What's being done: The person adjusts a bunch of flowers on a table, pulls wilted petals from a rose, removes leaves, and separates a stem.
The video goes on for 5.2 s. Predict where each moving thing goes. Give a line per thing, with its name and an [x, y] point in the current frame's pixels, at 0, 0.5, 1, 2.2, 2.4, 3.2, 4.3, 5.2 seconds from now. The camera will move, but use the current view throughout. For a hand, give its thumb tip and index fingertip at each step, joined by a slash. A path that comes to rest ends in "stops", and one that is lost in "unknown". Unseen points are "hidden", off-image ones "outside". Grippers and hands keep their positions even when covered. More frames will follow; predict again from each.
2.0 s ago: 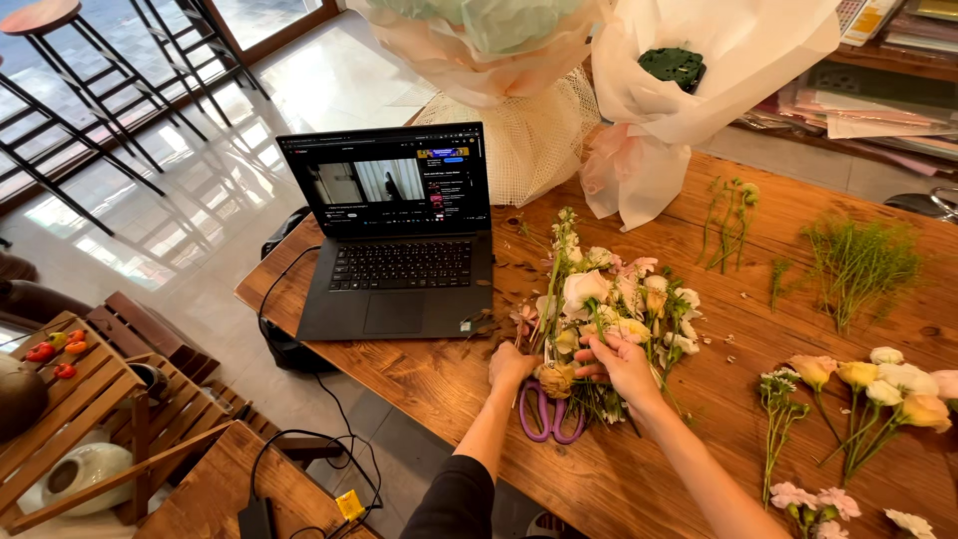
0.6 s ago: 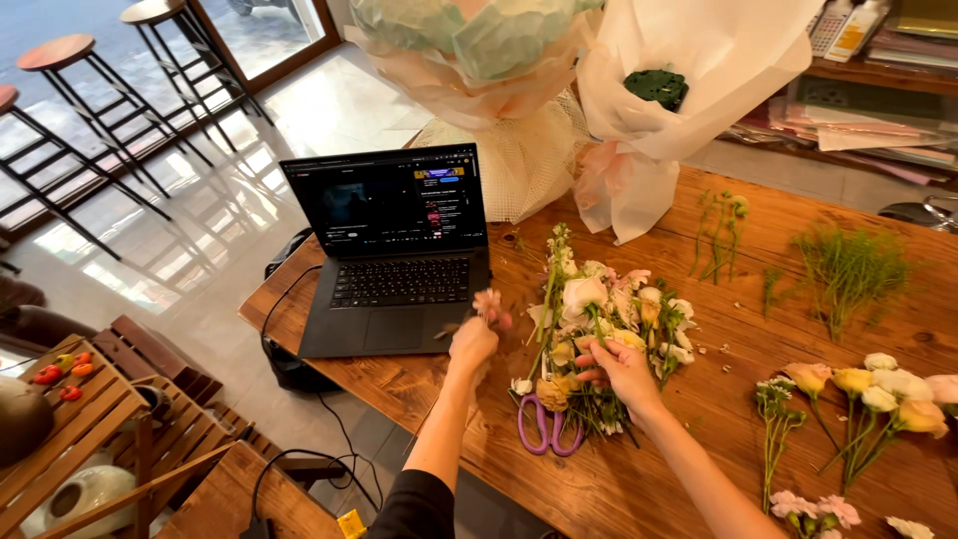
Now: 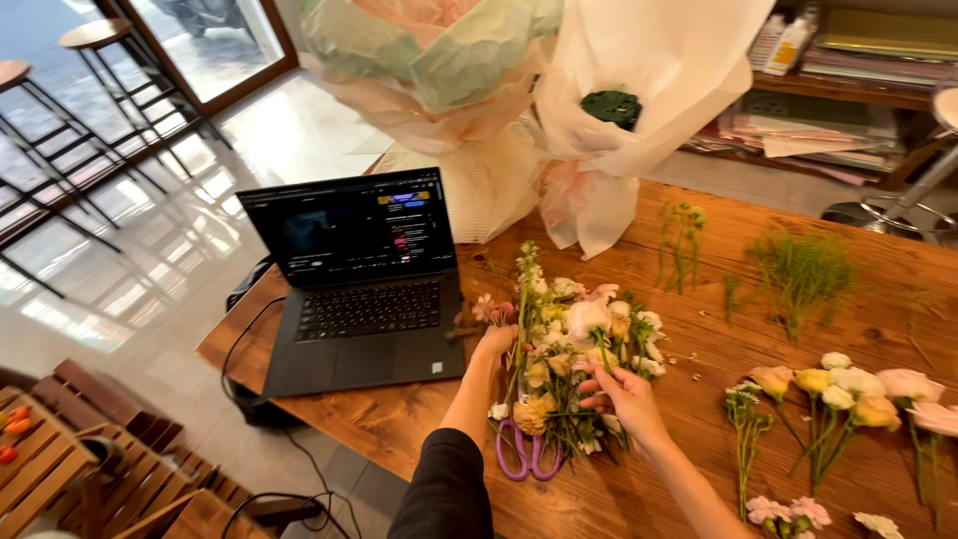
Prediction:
pale pink rose: [588, 322] [569, 329] [560, 334] [662, 310] [704, 294] [701, 242] [754, 246] [746, 286]
dried dusty-pink flower sprig: [489, 311] [475, 293] [499, 298] [650, 194] [697, 163] [640, 203] [656, 208] [656, 208]
left hand: [515, 335]/[515, 341] [493, 325]/[492, 322] [513, 324]/[513, 320] [638, 220]/[648, 234] [684, 195]/[685, 206] [636, 227]/[630, 230] [689, 279]/[671, 247] [699, 294]/[691, 310]
right hand: [595, 367]/[582, 367] [574, 379]/[565, 377] [565, 383]/[554, 382] [644, 356]/[627, 358] [678, 348]/[659, 349] [677, 307]/[662, 309] [719, 309]/[702, 309] [709, 337]/[694, 335]

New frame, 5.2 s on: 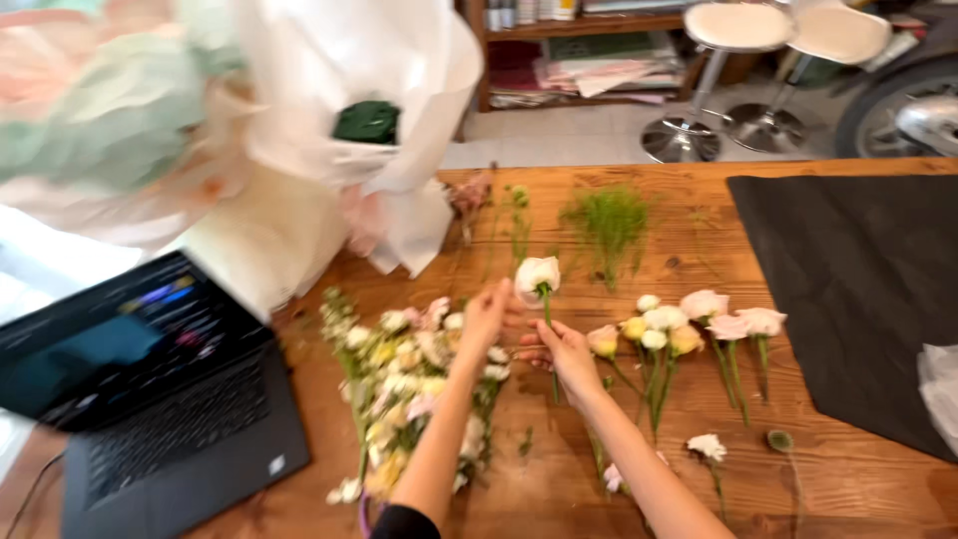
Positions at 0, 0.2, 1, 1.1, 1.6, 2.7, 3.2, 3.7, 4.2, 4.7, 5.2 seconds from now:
pale pink rose: [537, 280] [512, 301] [451, 377] [409, 373] [327, 407] [325, 419] stops
small pink carnation: hidden hidden hidden hidden [432, 395] [403, 386] [370, 382] [335, 378] [340, 390] [417, 405] [481, 361]
left hand: [517, 284]/[520, 297] [518, 338]/[515, 340] [438, 422]/[438, 413] [427, 411]/[423, 405] [341, 439]/[319, 440] [411, 404]/[401, 371] [431, 414]/[428, 409] [354, 386]/[346, 373] [364, 404]/[357, 401] [398, 397]/[412, 404] [438, 424]/[435, 408]
right hand: [539, 323]/[528, 323] [515, 347]/[505, 348] [447, 425]/[442, 416] [445, 426]/[439, 416] [486, 420]/[481, 411] [424, 424]/[423, 416] [460, 410]/[457, 400] [433, 410]/[425, 404] [393, 462]/[410, 425] [392, 425]/[398, 432] [457, 378]/[445, 377]

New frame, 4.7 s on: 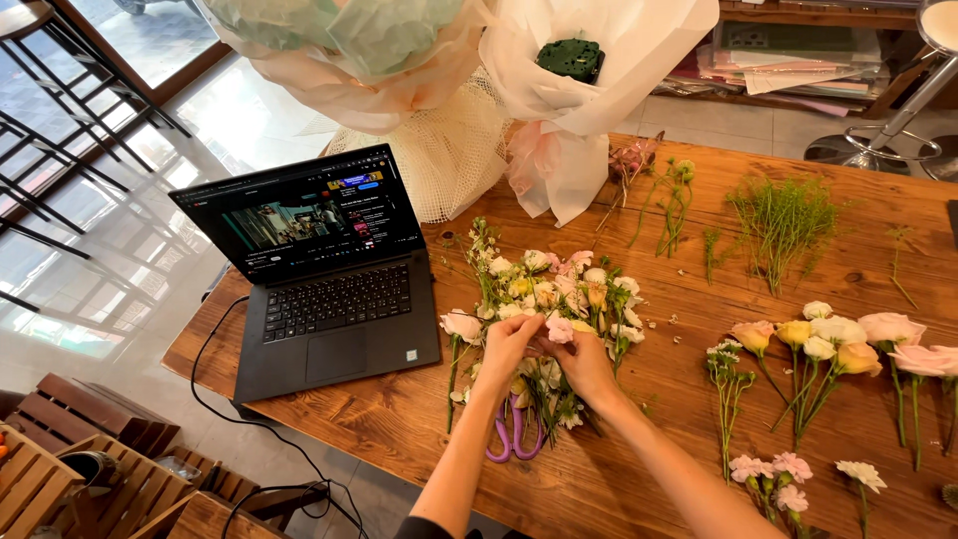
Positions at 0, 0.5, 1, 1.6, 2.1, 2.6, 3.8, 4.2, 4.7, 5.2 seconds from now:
small pink carnation: [558, 328] [625, 307] [683, 302] [662, 307] [642, 312] [696, 371] [812, 489] [834, 488] stops
pale yellow flower: [576, 330] [576, 330] [576, 330] [576, 330] [576, 330] [603, 343] [598, 312] [607, 292] [715, 288] [828, 317]
left hand: [541, 316]/[550, 327] [564, 355]/[562, 342] [501, 311]/[500, 307] [472, 318]/[455, 293] [570, 350]/[564, 350] [577, 334]/[574, 332] [579, 338]/[574, 332] [595, 318]/[591, 309] [700, 322]/[694, 315] [755, 359]/[758, 348]
right hand: [533, 338]/[534, 347] [597, 317]/[583, 315] [644, 320]/[638, 318] [578, 375]/[586, 377] [610, 352]/[610, 346] [656, 403]/[651, 398] [775, 526]/[786, 528] [666, 417]/[666, 412] [689, 356]/[694, 345] [804, 382]/[808, 375]

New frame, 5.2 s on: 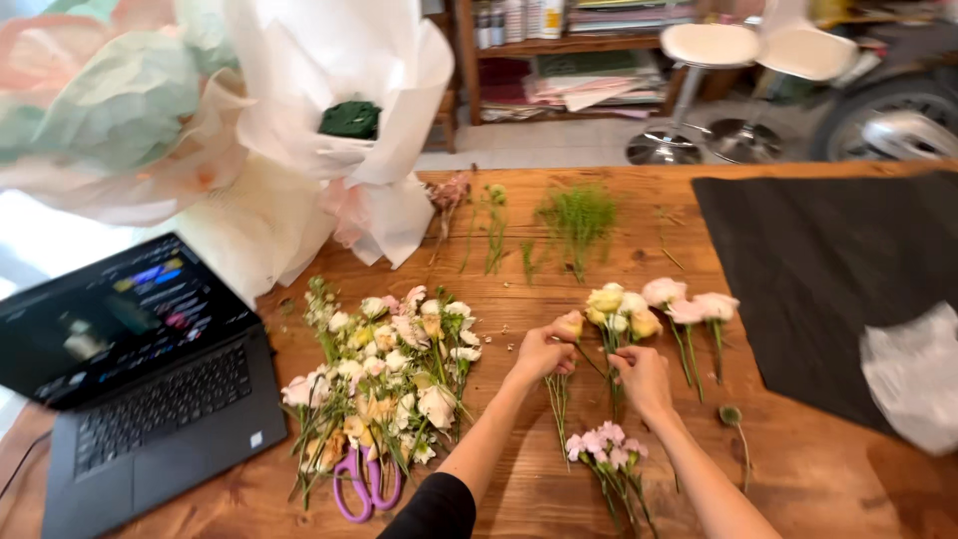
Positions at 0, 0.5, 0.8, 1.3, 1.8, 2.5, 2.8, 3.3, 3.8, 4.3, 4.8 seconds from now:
pale yellow flower: [605, 301] [586, 307] stops
white carnation: hidden [464, 308] [464, 308] [435, 295] [453, 270] [391, 223] [377, 240] [461, 273] [527, 267] [601, 265] [570, 272]
white carnation: hidden [474, 350] [474, 350] [477, 352] [484, 303] [460, 326] [455, 335] [492, 308] [558, 279] [611, 284] [579, 287]
left hand: [573, 349]/[575, 339] [462, 341]/[470, 336] [469, 380]/[466, 370] [451, 377]/[450, 370] [450, 346]/[448, 338] [425, 315]/[425, 306] [414, 323]/[414, 318] [463, 338]/[467, 329] [537, 355]/[547, 350] [516, 368]/[504, 330] [484, 323]/[493, 315]
right hand: [610, 358]/[614, 352] [597, 348]/[609, 345] [527, 366]/[526, 365] [471, 380]/[480, 381] [474, 332]/[480, 327] [489, 341]/[482, 338] [486, 348]/[478, 342] [496, 330]/[496, 316] [547, 318]/[555, 309] [594, 318]/[602, 312] [570, 325]/[571, 316]

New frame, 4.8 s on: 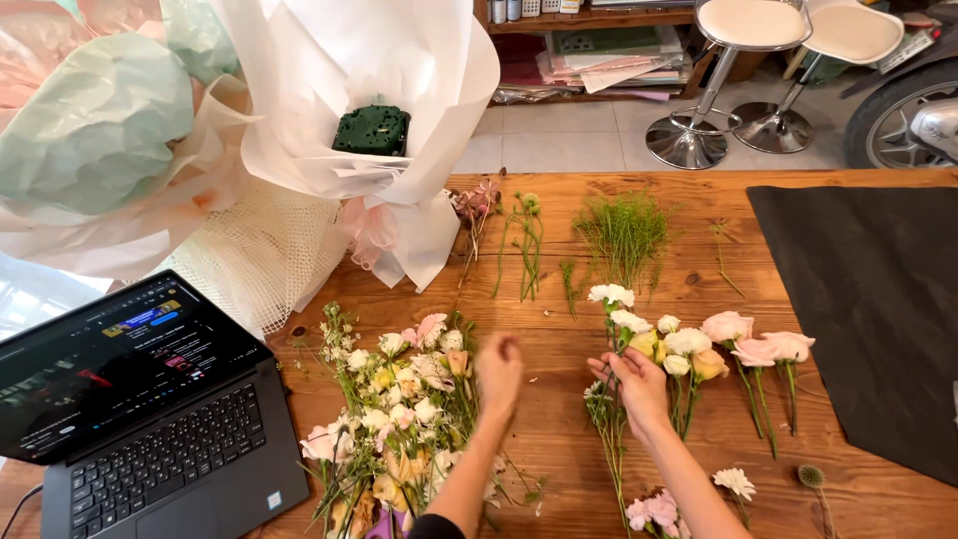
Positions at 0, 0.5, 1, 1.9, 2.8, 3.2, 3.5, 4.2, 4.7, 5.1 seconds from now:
white carnation: [611, 295] [606, 292] [579, 309] [529, 318] stops
white carnation: [630, 320] [624, 318] [595, 335] [551, 333] stops
white daisy: hidden hidden hidden hidden [459, 391] [525, 411] [654, 425] [692, 448] [719, 466] [719, 466]
left hand: [516, 350]/[526, 342] [534, 333]/[535, 317] [476, 326]/[475, 314] [423, 354]/[430, 345] [462, 396]/[468, 373] [542, 420]/[537, 388] [654, 436]/[647, 408] [651, 396]/[660, 390] [426, 353]/[433, 349] [445, 354]/[422, 346]
right hand: [613, 357]/[612, 344] [605, 358]/[598, 348] [572, 367]/[573, 363] [537, 361]/[545, 356] [487, 394]/[479, 384] [528, 402]/[522, 400] [639, 431]/[637, 422] [707, 467]/[709, 469] [606, 383]/[604, 376] [496, 402]/[491, 396]

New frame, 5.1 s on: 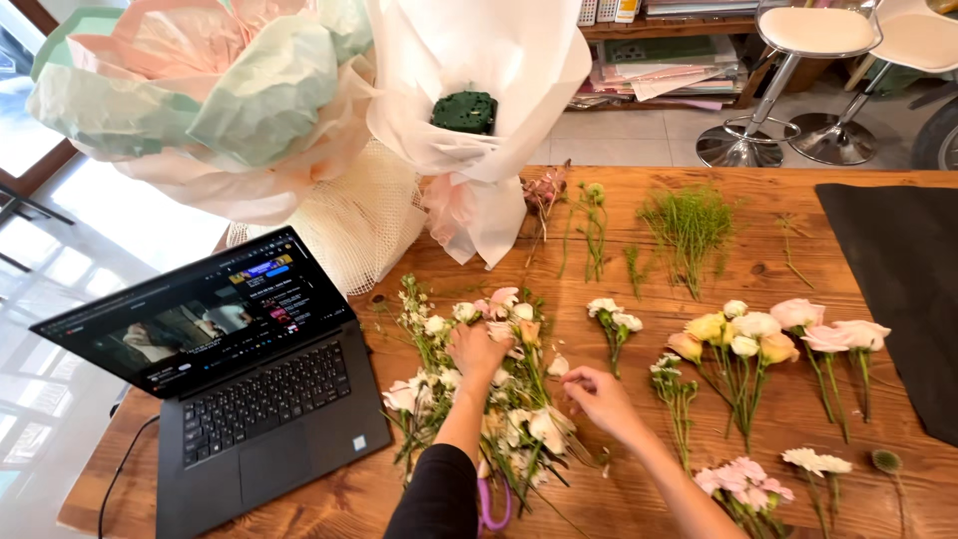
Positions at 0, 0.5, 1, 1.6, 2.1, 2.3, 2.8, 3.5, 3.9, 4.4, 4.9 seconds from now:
large peach-pink rose: [500, 304] [486, 306] [569, 323] [573, 347] [592, 323] [589, 328] [595, 326] [585, 326] [573, 341] [573, 351] [553, 368]
wilted rose petal: hidden hidden hidden hidden hidden [569, 363] [528, 354] [517, 359] hidden hidden hidden
left hand: [511, 341]/[488, 333] [476, 322]/[470, 319] [535, 370]/[522, 293] [571, 357]/[545, 309] [536, 350]/[540, 328] [574, 362]/[573, 364] [539, 367]/[534, 361] [529, 374]/[520, 369] [539, 357]/[550, 359] [513, 338]/[522, 347] [523, 336]/[537, 344]
right hand: [565, 387]/[559, 381] [526, 360]/[529, 345] [572, 342]/[570, 330] [569, 355]/[568, 349] [589, 349]/[592, 331] [586, 347]/[587, 336] [582, 346]/[582, 358] [571, 347]/[567, 353] [566, 359]/[562, 347] [565, 368]/[564, 351] [553, 382]/[565, 331]

